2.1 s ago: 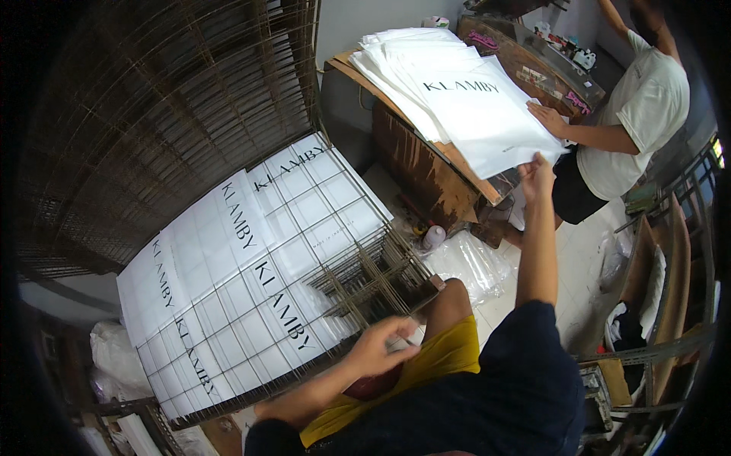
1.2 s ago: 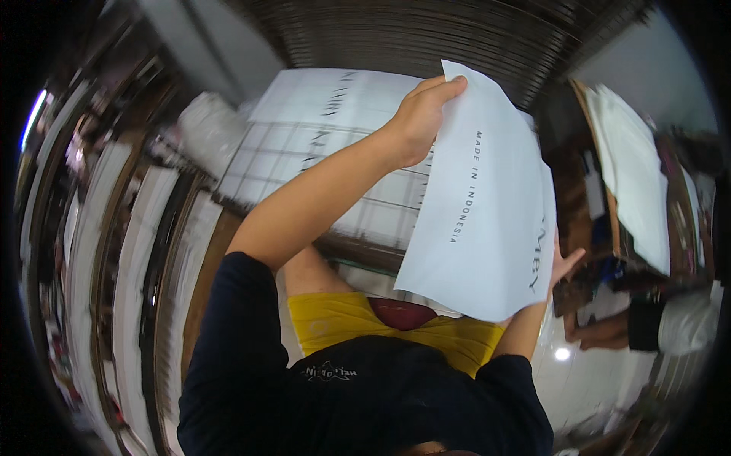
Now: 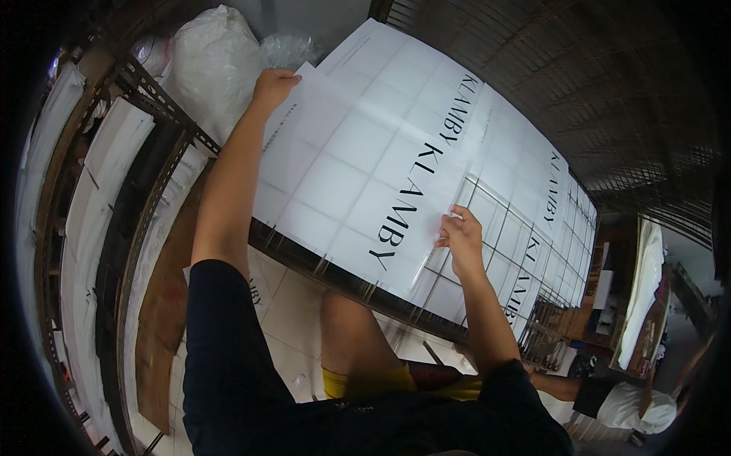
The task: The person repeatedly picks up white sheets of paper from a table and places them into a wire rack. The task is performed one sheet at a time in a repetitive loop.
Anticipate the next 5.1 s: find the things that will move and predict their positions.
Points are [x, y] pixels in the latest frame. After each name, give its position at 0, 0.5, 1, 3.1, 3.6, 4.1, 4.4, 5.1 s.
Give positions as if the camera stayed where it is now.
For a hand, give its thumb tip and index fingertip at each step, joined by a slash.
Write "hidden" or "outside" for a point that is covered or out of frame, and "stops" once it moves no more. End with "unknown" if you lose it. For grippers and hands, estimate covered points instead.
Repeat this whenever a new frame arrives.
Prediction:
left hand: [299, 79]/[294, 81] [239, 93]/[225, 81] [170, 229]/[149, 225] [328, 377]/[318, 357] [379, 378]/[374, 359] [377, 393]/[374, 377] [374, 395]/[373, 380] [367, 397]/[367, 384]
right hand: [444, 217]/[446, 209] [441, 220]/[447, 206] [452, 216]/[463, 200] [523, 266]/[538, 245] [587, 312]/[592, 302] [434, 228]/[440, 223] [415, 220]/[426, 205] [484, 259]/[499, 239]

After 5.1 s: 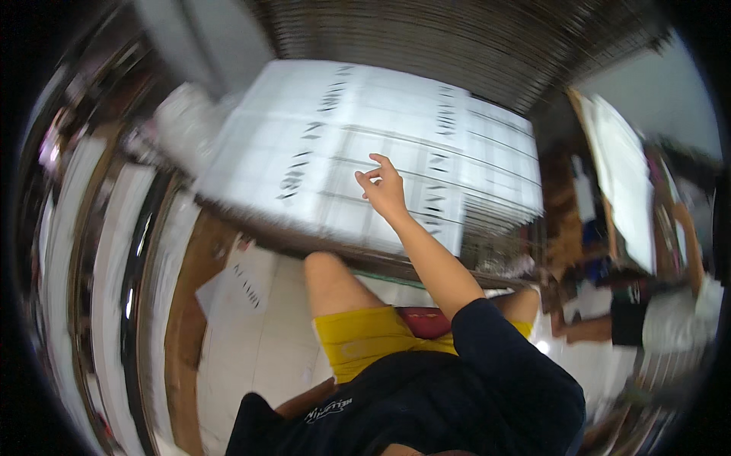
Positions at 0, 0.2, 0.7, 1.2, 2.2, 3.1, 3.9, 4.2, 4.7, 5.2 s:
white KLAMBY printed sheet: hidden hidden [645, 217] [646, 242] [428, 192] [378, 195] [398, 189] stops
left hand: [356, 368]/[355, 355] [342, 368]/[341, 356] [330, 297]/[322, 282] [599, 247]/[591, 244] [394, 93]/[395, 95] [312, 149]/[299, 137] [375, 387]/[365, 385] [252, 309]/[234, 307] [156, 231]/[145, 223] [156, 231]/[147, 223]
right hand: [369, 174]/[381, 157] [572, 201]/[579, 195] [645, 263]/[634, 258] [612, 263]/[610, 256] [509, 234]/[506, 220] [476, 216]/[480, 205] [508, 164]/[515, 163] [520, 151]/[527, 155] [541, 152]/[548, 157] [550, 142]/[559, 148]

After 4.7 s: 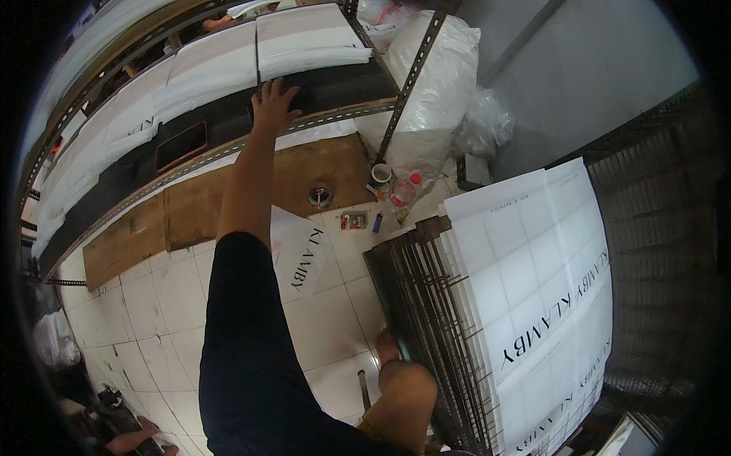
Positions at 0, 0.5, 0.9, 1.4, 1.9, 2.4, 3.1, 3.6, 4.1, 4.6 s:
left hand: [296, 112]/[294, 87] [295, 110]/[295, 90] [290, 113]/[288, 82] [328, 229]/[301, 206] [345, 363]/[324, 341] [412, 401]/[403, 379] outside outside unknown
right hand: [590, 449]/[588, 452] [597, 448]/[594, 452] [599, 447]/[597, 450] outside outside outside outside outside unknown

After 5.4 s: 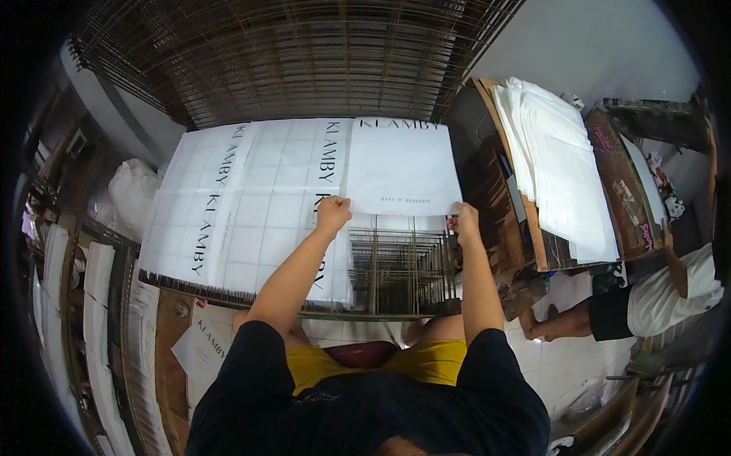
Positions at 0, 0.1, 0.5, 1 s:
left hand: [348, 200]/[348, 206] [348, 207]/[346, 210] [353, 212]/[350, 206] [346, 222]/[333, 203]
right hand: [456, 202]/[452, 205] [450, 208]/[447, 212] [450, 215]/[449, 217] [461, 205]/[471, 206]

